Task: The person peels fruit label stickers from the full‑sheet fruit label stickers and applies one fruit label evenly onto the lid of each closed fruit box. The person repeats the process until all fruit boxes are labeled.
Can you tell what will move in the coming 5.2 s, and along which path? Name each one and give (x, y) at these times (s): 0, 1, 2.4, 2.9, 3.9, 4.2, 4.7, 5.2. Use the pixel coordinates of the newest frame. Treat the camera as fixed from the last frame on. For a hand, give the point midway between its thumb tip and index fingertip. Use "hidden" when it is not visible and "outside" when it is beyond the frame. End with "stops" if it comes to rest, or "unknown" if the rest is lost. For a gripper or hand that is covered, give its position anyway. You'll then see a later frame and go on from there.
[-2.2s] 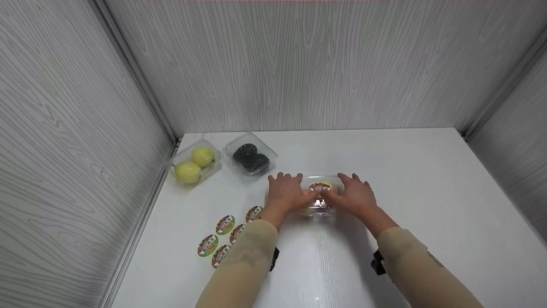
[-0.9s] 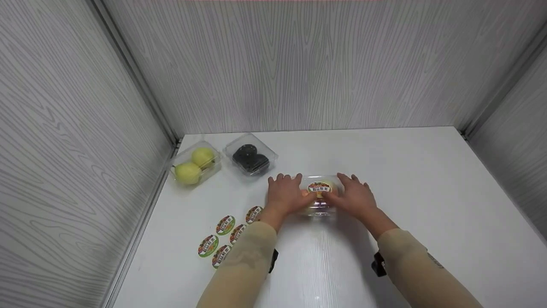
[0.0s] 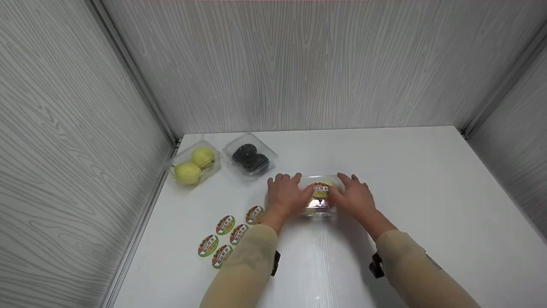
clear plastic box of peaches: (320, 195) (318, 195) (319, 195) (318, 196) (319, 196) (322, 193) (340, 188) (360, 179)
left hand: (302, 176) (303, 176) (300, 172) (300, 192) (301, 196) (305, 193) (322, 188) (343, 178)
right hand: (332, 177) (326, 176) (331, 173) (331, 191) (334, 196) (339, 194) (355, 188) (376, 180)

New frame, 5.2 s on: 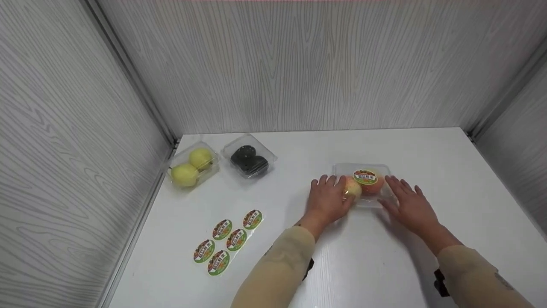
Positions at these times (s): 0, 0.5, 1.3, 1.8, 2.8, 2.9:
clear plastic box of peaches: (362, 184) (375, 172) (384, 161) (386, 158) stops
left hand: (344, 182) (359, 170) (369, 159) (372, 156) (373, 154) (368, 153)
right hand: (379, 184) (392, 172) (401, 159) (404, 157) (407, 153) (407, 154)

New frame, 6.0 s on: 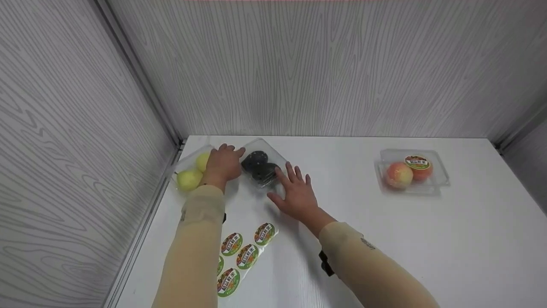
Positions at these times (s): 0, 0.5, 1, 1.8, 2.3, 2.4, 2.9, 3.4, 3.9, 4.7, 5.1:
clear plastic box of dark avocados: (262, 165) (265, 167) (282, 171) (307, 182) (316, 190) (318, 192) (322, 195) (322, 194) (323, 195) stops
left hand: (237, 152) (242, 156) (256, 164) (281, 179) (290, 189) (293, 191) (299, 192) (300, 193) (302, 195) (306, 196) (306, 197)

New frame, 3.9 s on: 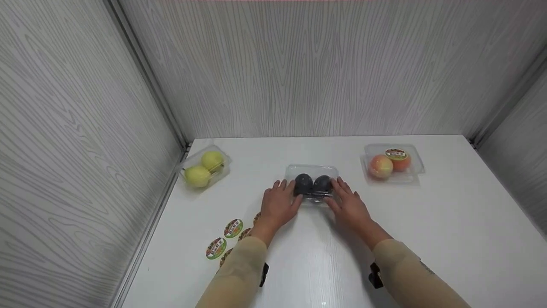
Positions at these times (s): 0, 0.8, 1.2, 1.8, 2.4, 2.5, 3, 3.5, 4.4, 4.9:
left hand: (294, 183) (297, 185) (298, 185) (301, 186) stops

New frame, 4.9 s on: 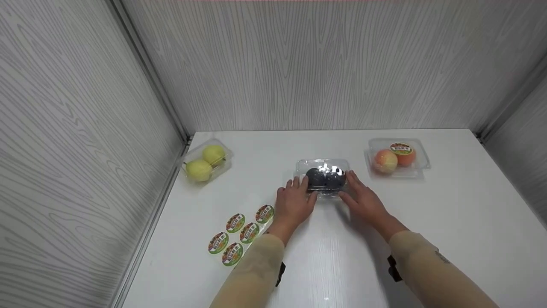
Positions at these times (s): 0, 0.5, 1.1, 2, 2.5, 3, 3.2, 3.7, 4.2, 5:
left hand: (308, 180) (308, 179) (304, 177) (268, 178) (241, 188) (230, 197) (231, 200) (239, 201) (245, 202) (245, 208)
right hand: (340, 178) (340, 176) (340, 177) (331, 178) (306, 183) (276, 199) (268, 207) (262, 219) stops

